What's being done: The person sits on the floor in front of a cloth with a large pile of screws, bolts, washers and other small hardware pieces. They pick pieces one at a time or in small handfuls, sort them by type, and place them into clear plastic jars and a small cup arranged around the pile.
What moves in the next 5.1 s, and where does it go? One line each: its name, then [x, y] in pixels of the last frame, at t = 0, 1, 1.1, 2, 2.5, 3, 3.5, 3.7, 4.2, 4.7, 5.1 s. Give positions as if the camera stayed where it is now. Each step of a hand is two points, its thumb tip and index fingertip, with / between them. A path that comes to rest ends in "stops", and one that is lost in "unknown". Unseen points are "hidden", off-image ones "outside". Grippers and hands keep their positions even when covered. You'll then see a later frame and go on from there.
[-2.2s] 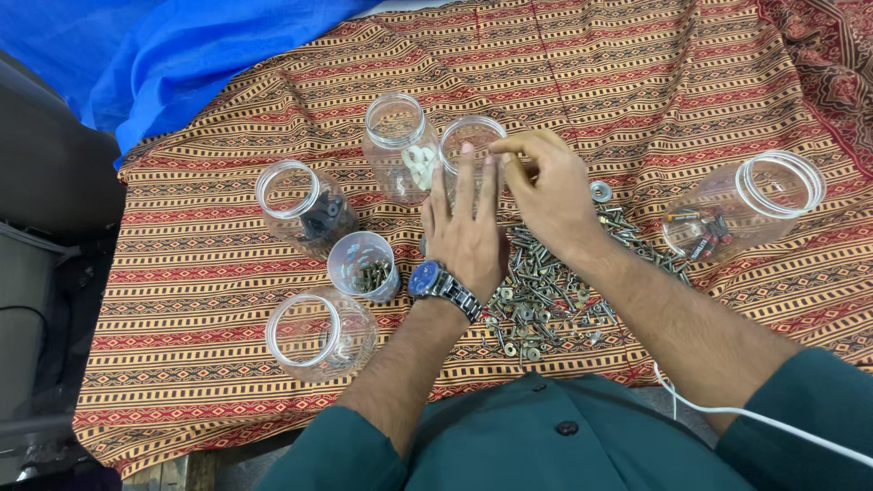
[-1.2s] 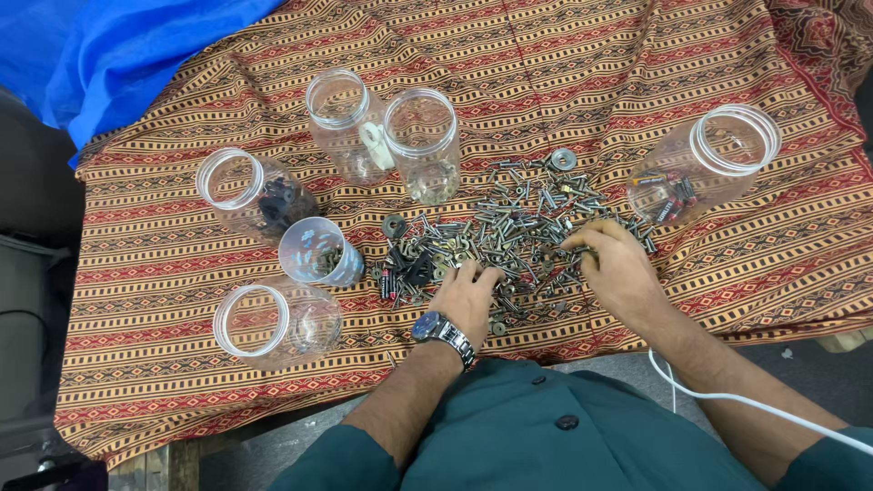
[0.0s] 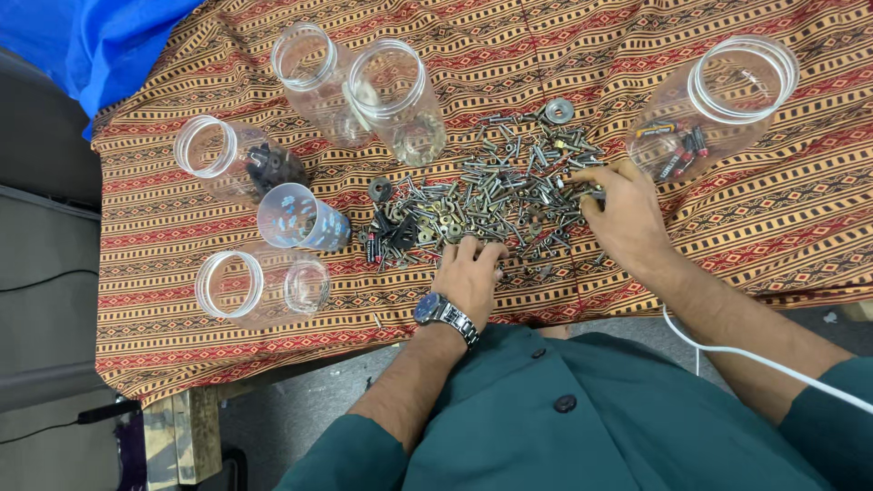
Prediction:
clear plastic jar with small metal nuts: [398, 104] [398, 104] [398, 104] [398, 104] [398, 104] [398, 104] [399, 95] [373, 90] [382, 86] stops
small metal nut: hidden hidden hidden [441, 189] [357, 99] hidden hidden hidden hidden hidden hidden
left hand: [496, 273]/[505, 254] [492, 275]/[492, 257] [493, 277]/[492, 258] [433, 193]/[435, 187] [350, 98]/[354, 89] [345, 121]/[298, 77] [417, 203]/[371, 167] [439, 215]/[408, 181] [483, 251]/[483, 218] [503, 258]/[505, 205] [502, 259]/[505, 206]
right hand: [585, 201]/[576, 182] [580, 215]/[578, 200] [577, 215]/[576, 196] [447, 192]/[447, 186] [366, 102]/[365, 97] [336, 96]/[329, 76] [410, 124]/[389, 97] [382, 125]/[354, 90] [451, 144]/[437, 114] [592, 187]/[589, 175] [579, 178]/[579, 158]

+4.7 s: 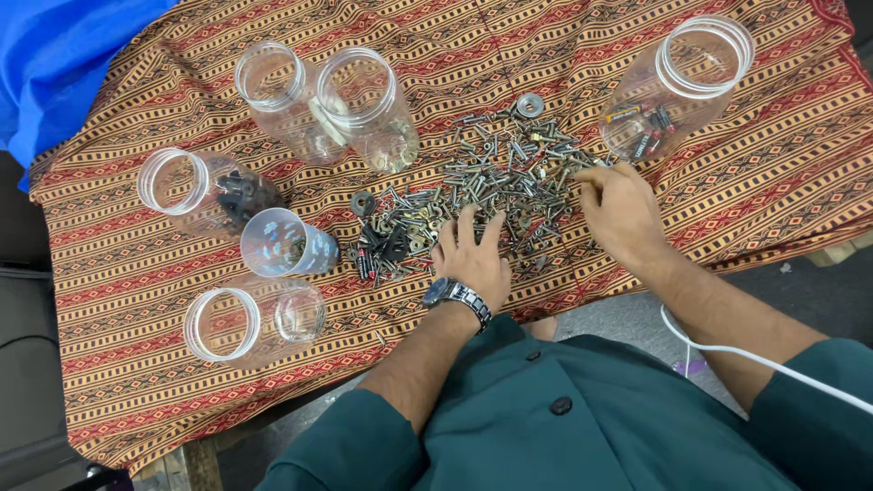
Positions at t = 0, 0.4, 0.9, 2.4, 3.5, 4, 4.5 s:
small metal nut: hidden hidden hidden hidden [375, 99] [360, 91] hidden
left hand: [505, 264]/[501, 212] [503, 266]/[501, 213] [502, 271]/[500, 218] [493, 274]/[493, 220] [385, 179]/[355, 106] [393, 184]/[358, 106] [444, 247]/[424, 182]
right hand: [583, 188]/[578, 176] [571, 180]/[568, 161] [568, 180]/[573, 174] [555, 185]/[566, 175] [384, 99]/[385, 91] [365, 90]/[369, 84] [442, 143]/[432, 132]

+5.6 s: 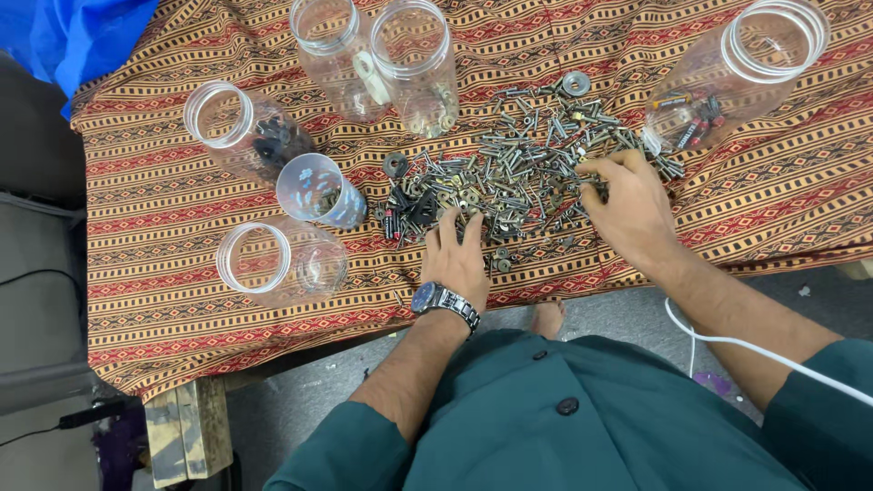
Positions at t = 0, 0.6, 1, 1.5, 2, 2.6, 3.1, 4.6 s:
small metal nut: hidden hidden hidden [477, 193] [495, 192] [495, 192] [454, 118] hidden
small metal nut: hidden hidden hidden hidden hidden [471, 205] [440, 112] hidden
left hand: [469, 262]/[477, 213] [464, 250]/[471, 218] [462, 274]/[452, 242] [453, 230]/[454, 216] [469, 203]/[464, 193] [470, 207]/[462, 205] [442, 117]/[431, 104] [422, 132]/[372, 67]
right hand: [585, 190]/[581, 170] [541, 223]/[538, 211] [468, 218]/[466, 196] [483, 198]/[484, 188] [504, 199]/[503, 190] [501, 198]/[500, 190] [462, 123]/[461, 110] [428, 64]/[406, 41]

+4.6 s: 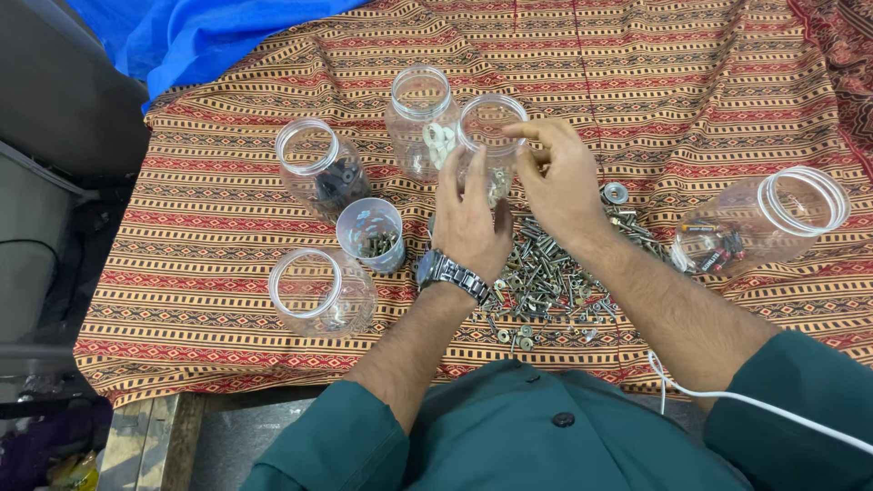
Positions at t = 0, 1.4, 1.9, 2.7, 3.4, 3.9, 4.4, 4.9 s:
small metal nut: hidden [521, 255] [541, 253] [543, 258] [536, 190] hidden hidden hidden
left hand: [502, 207]/[477, 147] [496, 309]/[500, 275] [501, 286]/[507, 265] [508, 248]/[505, 246] [521, 174]/[518, 165] [485, 104]/[492, 95] [487, 127]/[488, 101] [488, 268]/[488, 252]
right hand: [523, 154]/[509, 133] [527, 263]/[528, 249] [541, 255]/[547, 253] [543, 263]/[549, 259] [540, 195]/[538, 191] [514, 124]/[504, 105] [503, 136]/[499, 106] [496, 147]/[487, 117]

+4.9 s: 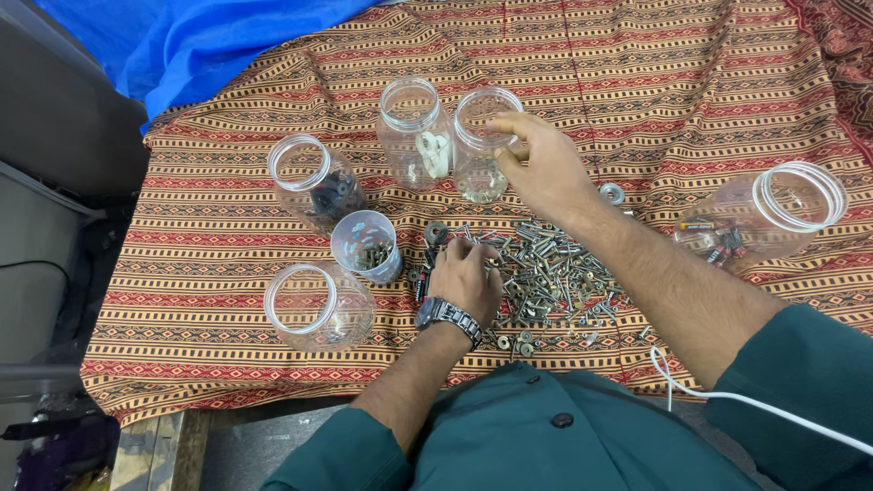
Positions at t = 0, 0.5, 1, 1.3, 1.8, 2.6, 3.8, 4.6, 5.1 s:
small metal nut: hidden hidden hidden hidden hidden hidden hidden [532, 244] [539, 156]
left hand: [492, 273]/[492, 257] [483, 306]/[481, 280] [488, 310]/[486, 286] [494, 299]/[494, 283] [527, 290]/[521, 274] [515, 283]/[514, 278] [502, 294]/[497, 290] [513, 228]/[508, 225] [517, 122]/[508, 124]
right hand: [496, 152]/[486, 123] [530, 254]/[524, 244] [540, 302]/[534, 283] [556, 291]/[548, 282] [562, 302]/[557, 283] [552, 298]/[548, 284] [531, 296]/[531, 285] [539, 251]/[535, 243] [546, 166]/[540, 162]

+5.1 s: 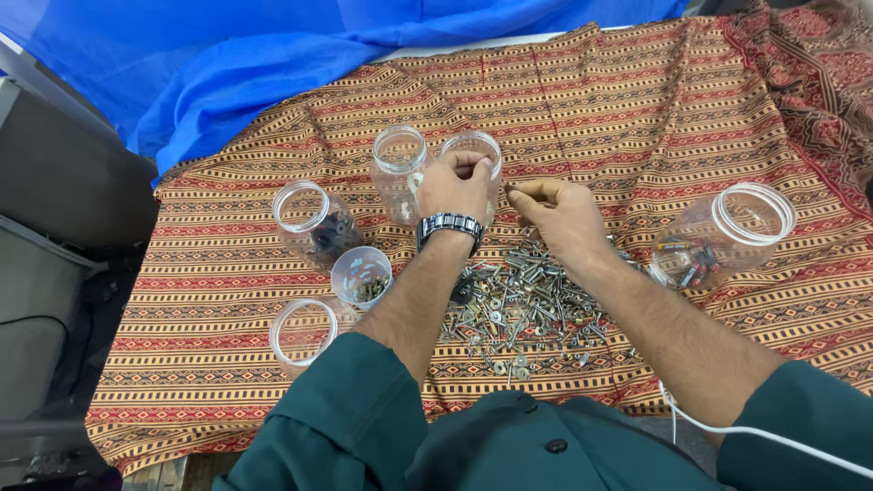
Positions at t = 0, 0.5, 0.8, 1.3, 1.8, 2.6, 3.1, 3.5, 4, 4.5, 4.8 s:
small metal nut: [509, 190] [500, 164] [492, 155] [475, 156] hidden hidden hidden hidden hidden hidden hidden
left hand: [487, 160]/[480, 162] [472, 175]/[471, 170] [490, 303]/[494, 293] [471, 326]/[477, 310] [475, 321]/[477, 319] [484, 330]/[486, 321] [513, 324]/[516, 312] [569, 344]/[574, 325] [567, 342]/[572, 325] [563, 351]/[568, 332] [554, 331]/[561, 329]
right hand: [515, 198]/[511, 195] [502, 170]/[501, 172] [493, 158]/[495, 161] [476, 159]/[485, 158] [512, 233]/[517, 232] [555, 319]/[554, 311] [635, 313]/[630, 303] [680, 329]/[676, 317] [689, 333]/[685, 322] [702, 338]/[710, 320] [696, 337]/[698, 316]

